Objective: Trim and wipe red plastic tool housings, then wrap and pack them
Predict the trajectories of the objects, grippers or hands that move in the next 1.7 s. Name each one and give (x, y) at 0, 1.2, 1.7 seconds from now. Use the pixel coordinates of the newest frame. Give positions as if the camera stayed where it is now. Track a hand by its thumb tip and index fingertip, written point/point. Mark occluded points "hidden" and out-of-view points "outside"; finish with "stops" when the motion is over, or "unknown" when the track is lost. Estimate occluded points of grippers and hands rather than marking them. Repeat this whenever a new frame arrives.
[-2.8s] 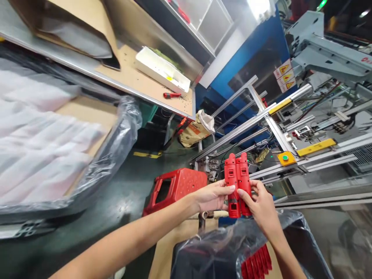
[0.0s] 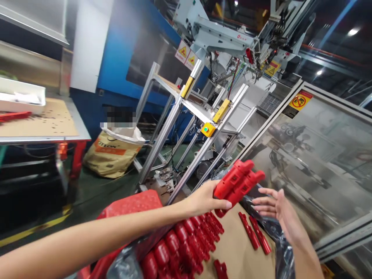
red plastic housing: (232, 181) (141, 162) (32, 226)
red plastic housing: (243, 188) (163, 160) (61, 209)
left hand: (232, 208)/(231, 198) (142, 178)/(161, 170) (39, 223)/(79, 212)
right hand: (272, 191)/(255, 195) (155, 190)/(167, 172) (40, 255)/(62, 226)

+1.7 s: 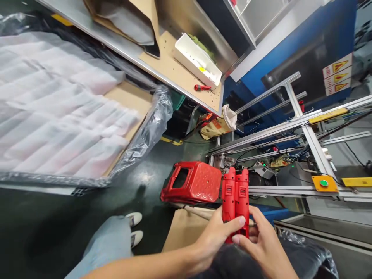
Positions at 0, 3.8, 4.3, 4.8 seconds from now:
red plastic housing: (229, 200) outside outside outside
red plastic housing: (242, 201) outside hidden hidden
left hand: (248, 219)/(244, 208) outside outside outside
right hand: (234, 236)/(236, 211) outside unknown

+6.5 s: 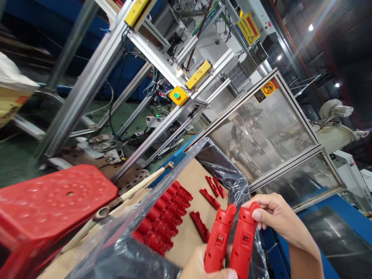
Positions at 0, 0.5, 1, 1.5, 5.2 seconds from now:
red plastic housing: (244, 240) outside hidden hidden hidden
right hand: (248, 214)/(240, 216) outside unknown

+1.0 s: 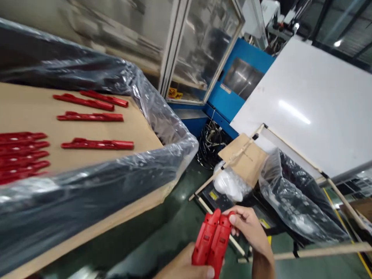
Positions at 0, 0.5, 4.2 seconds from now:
red plastic housing: hidden (251, 278) (277, 182)
red plastic housing: (220, 244) outside (284, 183)
right hand: (227, 216)/(221, 221) (268, 240)/(258, 246) (283, 185)/(283, 186)

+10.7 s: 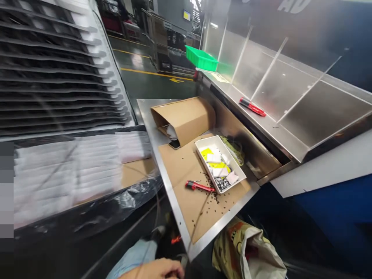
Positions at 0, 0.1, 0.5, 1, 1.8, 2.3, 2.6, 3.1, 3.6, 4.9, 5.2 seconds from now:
red housing with black band: hidden hidden hidden (162, 159) (164, 154) (170, 153) (174, 152) (176, 150) (179, 151) (184, 158) (183, 165)
left hand: outside outside (193, 222)/(203, 225) (161, 160)/(174, 164) (164, 160)/(173, 162) (171, 160)/(182, 163) (176, 158)/(185, 161) (180, 155)/(187, 159) (181, 152)/(190, 157) (183, 163)/(184, 160) (184, 167)/(184, 164)

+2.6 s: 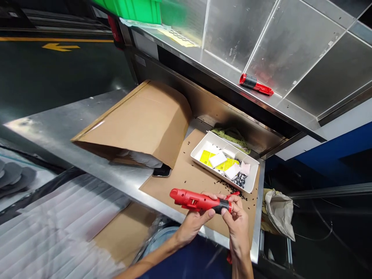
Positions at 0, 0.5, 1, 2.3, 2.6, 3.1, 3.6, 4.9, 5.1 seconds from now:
red housing with black band: (201, 201) (201, 194) (203, 192) (194, 183) (194, 189) (201, 188) stops
red housing with black band: (235, 195) (235, 195) (235, 195) (225, 200) (229, 204) (211, 217) (209, 221) (208, 213) (209, 215)
left hand: (214, 210)/(219, 200) (213, 201)/(217, 193) (210, 195)/(214, 186) (197, 190)/(193, 184) (199, 191)/(193, 185) (220, 227)/(227, 211) (220, 230)/(221, 217) (215, 216)/(216, 209) (219, 219)/(217, 213)
right hand: (222, 207)/(219, 205) (224, 205)/(221, 204) (222, 206)/(219, 201) (212, 207)/(219, 197) (220, 210)/(224, 202) (235, 241)/(243, 219) (228, 233)/(224, 223) (228, 237)/(225, 226) (224, 232)/(221, 219)

